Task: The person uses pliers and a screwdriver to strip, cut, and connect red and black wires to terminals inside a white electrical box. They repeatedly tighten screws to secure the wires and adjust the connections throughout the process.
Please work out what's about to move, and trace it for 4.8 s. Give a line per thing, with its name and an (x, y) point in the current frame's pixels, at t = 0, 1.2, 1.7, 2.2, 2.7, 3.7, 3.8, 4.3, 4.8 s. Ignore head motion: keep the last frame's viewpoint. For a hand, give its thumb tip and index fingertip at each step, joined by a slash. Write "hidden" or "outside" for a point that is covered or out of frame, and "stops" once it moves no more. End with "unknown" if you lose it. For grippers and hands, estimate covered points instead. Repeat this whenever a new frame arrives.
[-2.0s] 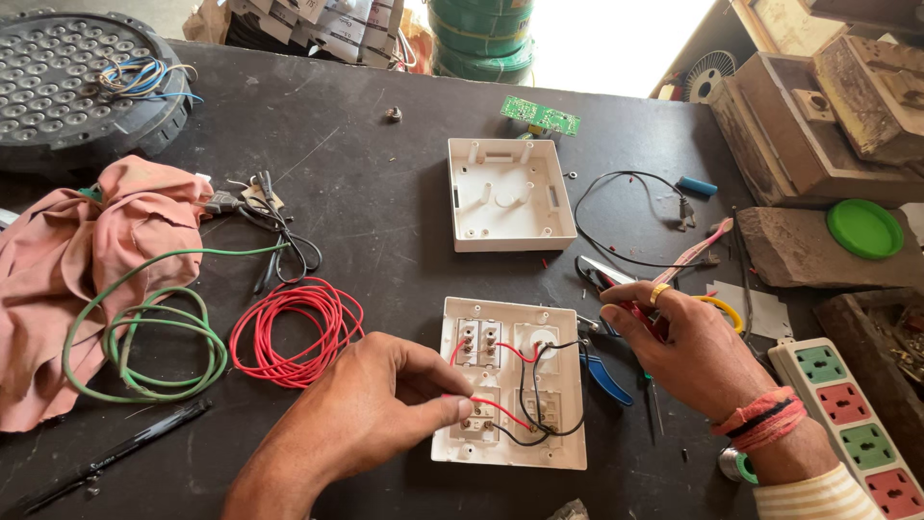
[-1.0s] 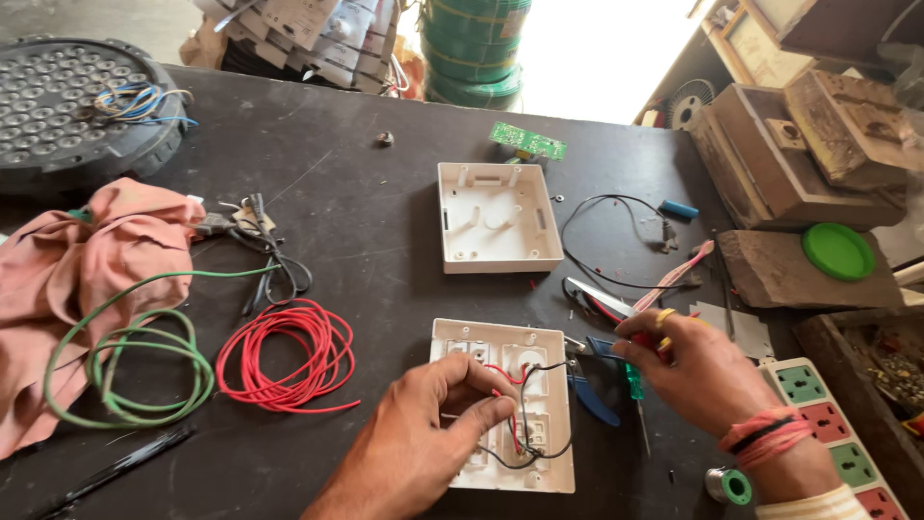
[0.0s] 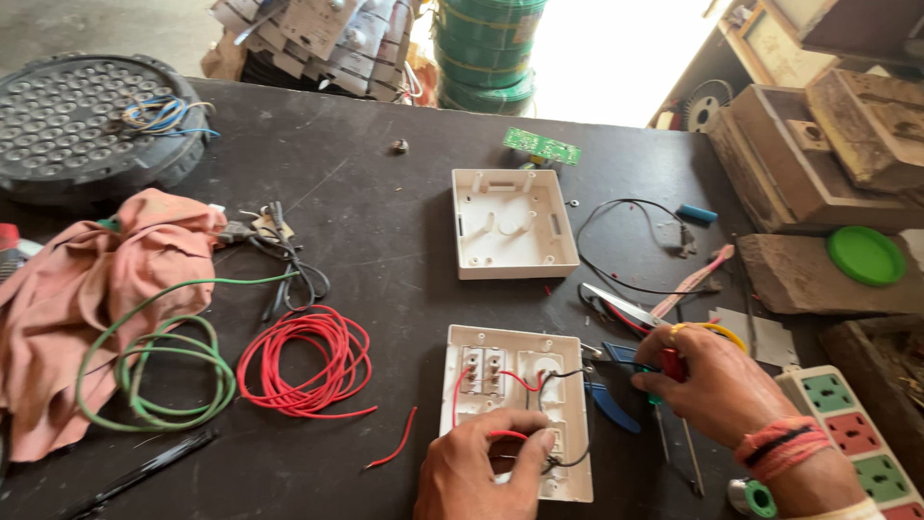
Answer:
white switch and socket plate: (517, 409) (517, 409) (517, 409) (517, 409) (511, 422) (499, 403) (496, 392) stops
red-handled screwdriver: (676, 378) (654, 403) stops
blue-handled wire stripper pliers: (615, 373) (656, 322) (576, 387) (580, 385) (573, 385) (562, 376) (607, 336) (583, 358) (561, 370)
short red jumper wire: (508, 435) (530, 394) (524, 380) (528, 374) (541, 391) (527, 390) (530, 376) stops
left hand: (545, 439)/(541, 421) (540, 406)/(538, 390) (534, 387)/(530, 389) (537, 385)/(528, 374) (528, 378)/(518, 374) (518, 374)/(505, 369) (521, 376)/(510, 378) (516, 376)/(507, 367) (518, 367)/(508, 361)
right hand: (632, 380)/(650, 364) (634, 339)/(620, 323) (589, 401)/(547, 337) (592, 399)/(554, 343) (560, 401)/(554, 345) (554, 392)/(559, 367) (604, 361)/(588, 326) (563, 375)/(569, 324) (550, 393)/(555, 342)

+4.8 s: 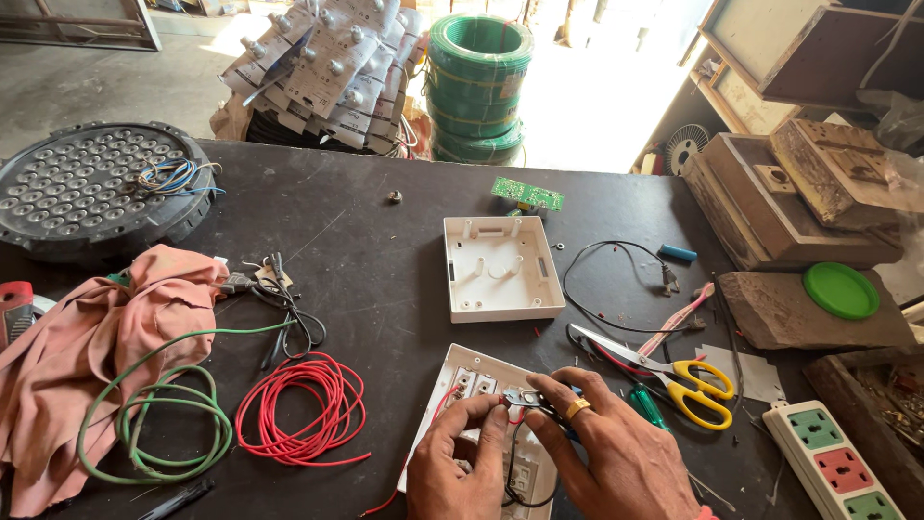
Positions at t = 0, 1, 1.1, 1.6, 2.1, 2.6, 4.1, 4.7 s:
blue-handled wire stripper pliers: (543, 406) (544, 399) (601, 379) (634, 368) (550, 406) (544, 403) (538, 394) (539, 387)
short red jumper wire: (517, 416) (521, 405) (521, 400) (517, 411) (507, 409) (509, 412) (517, 399) (518, 396)
left hand: (506, 405)/(498, 399) (507, 414)/(502, 403) (517, 421)/(519, 420) (515, 417)/(508, 410) (498, 410)/(503, 400) (500, 412)/(505, 401) (515, 403)/(507, 390) (519, 404)/(512, 390)
right hand: (538, 429)/(543, 379) (543, 418)/(551, 391) (600, 402)/(591, 376) (617, 359)/(630, 360) (538, 420)/(539, 374) (533, 416)/(535, 359) (534, 406)/(550, 393) (541, 401)/(556, 389)

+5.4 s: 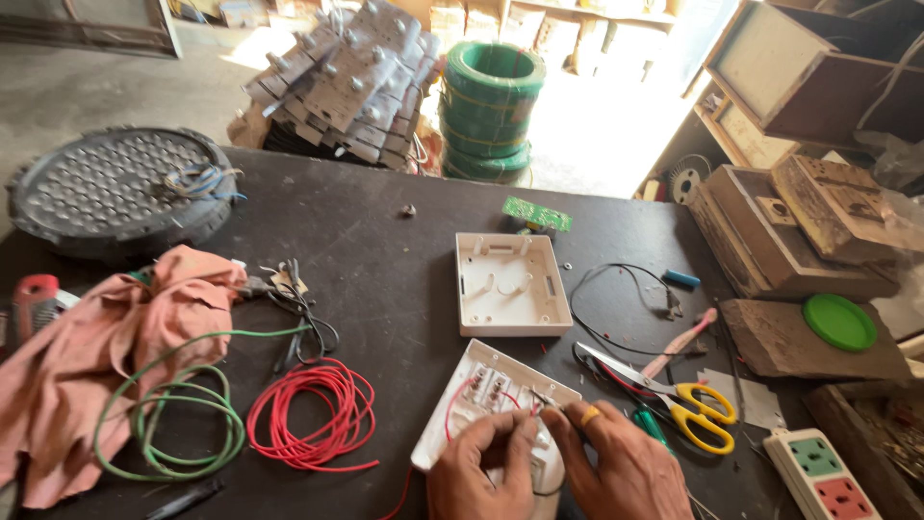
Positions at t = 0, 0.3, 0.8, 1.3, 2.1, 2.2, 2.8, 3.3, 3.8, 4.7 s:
white switch and socket plate: (497, 432) (501, 435) (506, 434) (498, 435) (507, 455) (508, 451) (506, 457) (512, 463) (509, 465) (504, 467)
red-handled screwdriver: (629, 443) (629, 443) (629, 443) (629, 443) (629, 443) (629, 443) (586, 431) (532, 415) (510, 416) (483, 419)
blue-handled wire stripper pliers: (552, 406) (550, 419) (538, 426) (548, 417) (642, 418) (644, 416) (602, 433) stops
short red jumper wire: (534, 412) (527, 409) (521, 424) (526, 412) (528, 459) (528, 465) stops
left hand: (532, 420)/(525, 405) (531, 413)/(520, 411) (514, 408)/(513, 415) (521, 417)/(516, 422) (522, 425)/(513, 423) (518, 426)/(511, 428) (444, 447)/(427, 417) (461, 470)/(427, 453) (469, 483)/(427, 450) (469, 483)/(427, 450)
right hand: (549, 413)/(558, 400) (545, 425)/(551, 404) (535, 435)/(545, 394) (545, 427)/(557, 406) (616, 411)/(649, 385) (627, 398)/(643, 381) (601, 462)/(609, 443) (571, 391)/(584, 371) (528, 412)/(541, 377) (504, 415)/(509, 377)

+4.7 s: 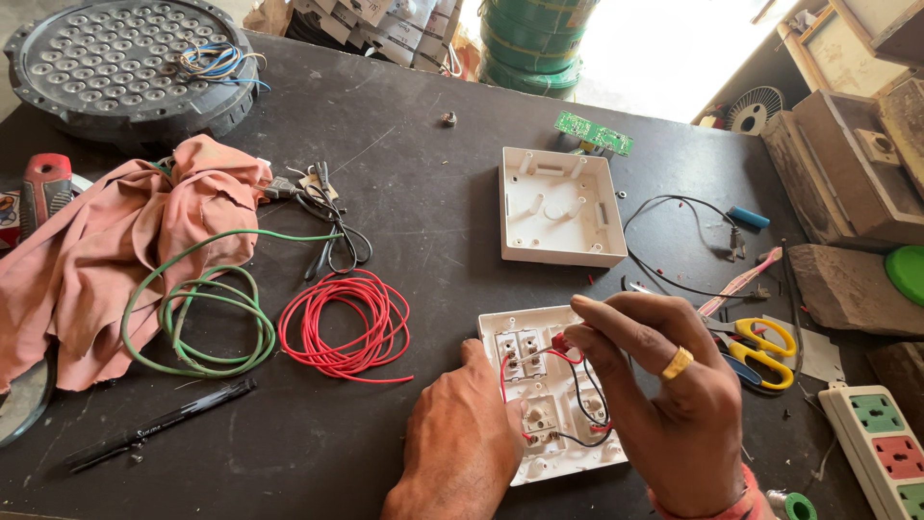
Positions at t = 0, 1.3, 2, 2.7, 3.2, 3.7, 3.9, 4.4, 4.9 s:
red-handled screwdriver: (564, 341) (555, 338) (566, 339) (608, 301) (714, 389) (718, 381) stops
short red jumper wire: (602, 402) (602, 402) (602, 402) (602, 402) (602, 402) (611, 397) (615, 395) stops
left hand: (518, 408)/(473, 372) (515, 409)/(476, 374) (519, 406)/(480, 373) (522, 406)/(479, 372) (525, 407)/(481, 366) (527, 406)/(486, 364) (531, 404)/(492, 365) stops
right hand: (579, 341)/(593, 299) (580, 343)/(568, 297) (582, 342)/(574, 298) (651, 300)/(638, 267) (688, 335)/(695, 327) (582, 387)/(566, 357) (573, 384)/(568, 356) (574, 386)/(573, 366) (568, 386)/(569, 371)

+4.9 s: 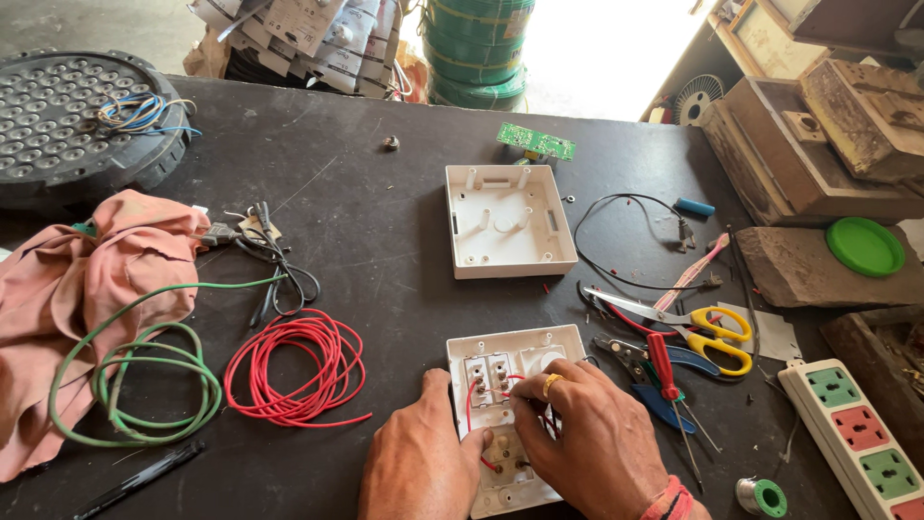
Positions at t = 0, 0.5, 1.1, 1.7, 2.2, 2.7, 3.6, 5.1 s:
short red jumper wire: (549, 419) (513, 380) hidden hidden hidden hidden (519, 384) (532, 390)
left hand: (485, 434)/(446, 397) (485, 435)/(447, 396) (480, 430)/(445, 399) (480, 430)/(446, 398) (479, 430)/(444, 396) (482, 429)/(442, 386) (484, 393)/(467, 384) (521, 389)/(502, 380)
right hand: (519, 408)/(519, 392) (521, 407)/(514, 387) (521, 395)/(508, 380) (518, 396)/(509, 376) (517, 395)/(506, 378) (515, 395)/(511, 382) (528, 394)/(528, 378) (540, 398)/(532, 388)

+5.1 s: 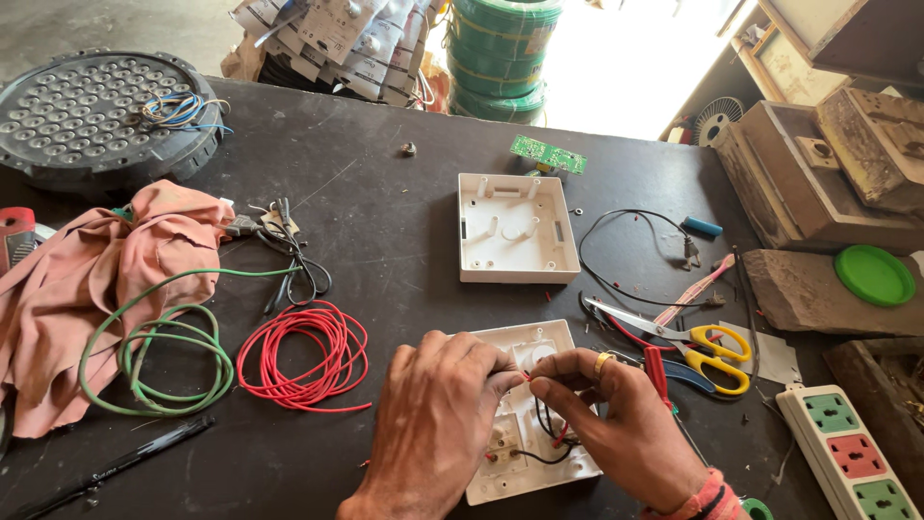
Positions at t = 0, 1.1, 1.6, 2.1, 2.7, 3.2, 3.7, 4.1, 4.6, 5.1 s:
short red jumper wire: (525, 376) (527, 378) (520, 375) (515, 371) (507, 371) (510, 369) (516, 368) (512, 369) (507, 380) (499, 389)
left hand: (518, 378)/(501, 370) (516, 384)/(502, 363) (508, 375)/(494, 378) (477, 354)/(466, 354) (498, 395)/(493, 385) (472, 354)/(458, 393) (504, 387)/(502, 376) (464, 366)/(465, 352) (467, 380)/(464, 339) (473, 397)/(478, 376)
right hand: (536, 391)/(529, 382) (537, 395)/(527, 384) (532, 396)/(529, 385) (535, 392)/(529, 379) (530, 396)/(526, 382) (527, 398)/(525, 384) (528, 395)/(528, 386) (527, 392)/(524, 377) (514, 404)/(508, 385) (506, 405)/(503, 387)

